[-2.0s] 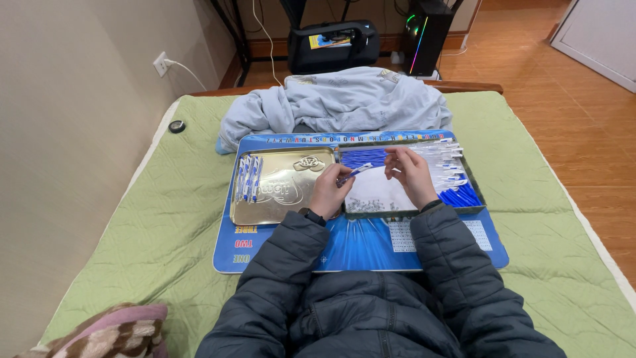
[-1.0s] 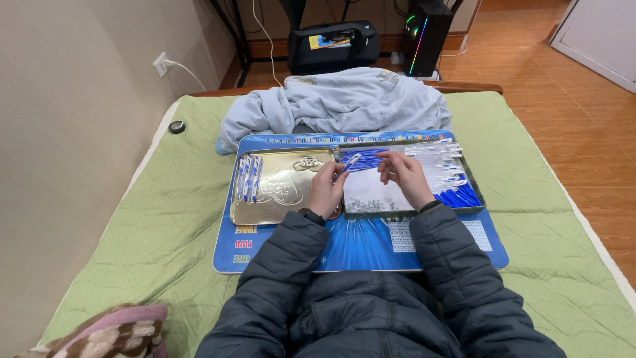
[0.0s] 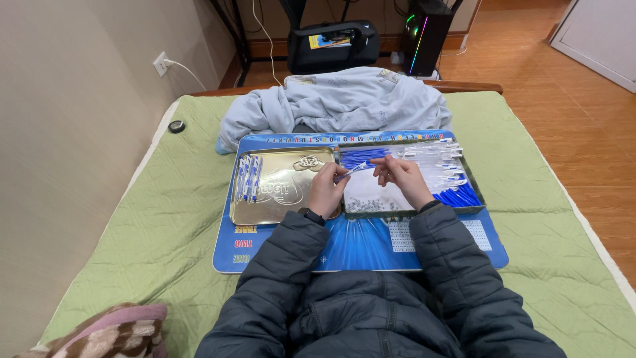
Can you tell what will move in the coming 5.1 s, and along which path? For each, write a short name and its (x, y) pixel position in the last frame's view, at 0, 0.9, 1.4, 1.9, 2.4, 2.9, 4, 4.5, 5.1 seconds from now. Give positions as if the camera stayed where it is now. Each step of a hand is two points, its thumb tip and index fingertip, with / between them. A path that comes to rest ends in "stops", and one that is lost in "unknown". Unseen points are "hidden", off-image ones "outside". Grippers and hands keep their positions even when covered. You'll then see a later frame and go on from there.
blue and white pen: (352, 171) (352, 174) (358, 173) (356, 172) (341, 162) (294, 169) (291, 172) (272, 169) (264, 169)
left hand: (348, 178)/(345, 173) (349, 181)/(346, 176) (357, 181)/(355, 175) (355, 180)/(353, 175) (336, 172)/(339, 159) (291, 181)/(296, 169) (287, 176)/(289, 171) (275, 174)/(275, 173) (262, 174)/(264, 173)

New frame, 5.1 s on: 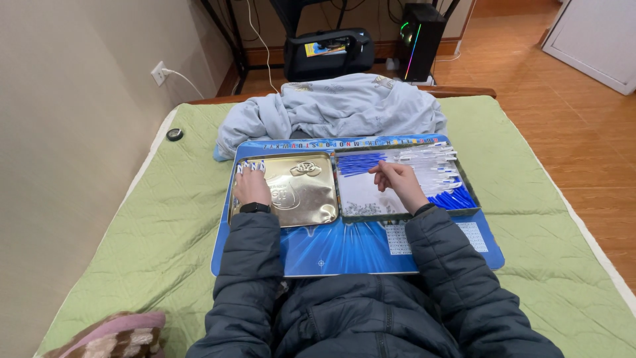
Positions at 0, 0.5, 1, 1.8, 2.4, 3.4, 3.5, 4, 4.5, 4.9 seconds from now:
clear pen barrel with white clip: hidden hidden hidden hidden hidden (348, 168) (350, 165) (314, 167) (316, 163) (321, 166)
left hand: (260, 180)/(261, 179) (272, 168)/(274, 165) (331, 181)/(336, 177) (331, 182)/(334, 179) (330, 182)/(335, 179) (340, 181)/(341, 176) (340, 179)/(339, 177) (319, 165)/(318, 161) (320, 167)/(323, 156) (324, 169)/(327, 158)
right hand: (380, 162)/(370, 171) (391, 157)/(380, 164) (362, 183)/(362, 177) (377, 193)/(383, 193) (399, 192)/(401, 192) (354, 161)/(352, 156) (365, 152)/(363, 146) (348, 176)/(347, 173) (376, 177)/(374, 178) (369, 207)/(369, 205)

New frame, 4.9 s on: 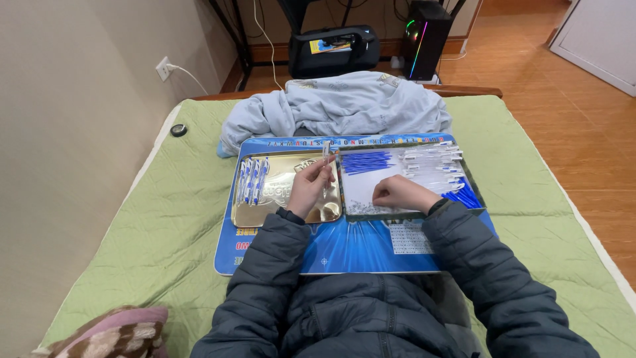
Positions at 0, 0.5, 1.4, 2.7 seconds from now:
clear pen barrel with white clip: (326, 164) (331, 165) (340, 177) (334, 172)
left hand: (329, 167)/(333, 156) (335, 170)/(336, 159) (339, 182)/(337, 176) (336, 176)/(332, 171)
right hand: (373, 206)/(374, 204) (372, 202)/(375, 200) (360, 178)/(356, 171) (359, 162)/(358, 159)

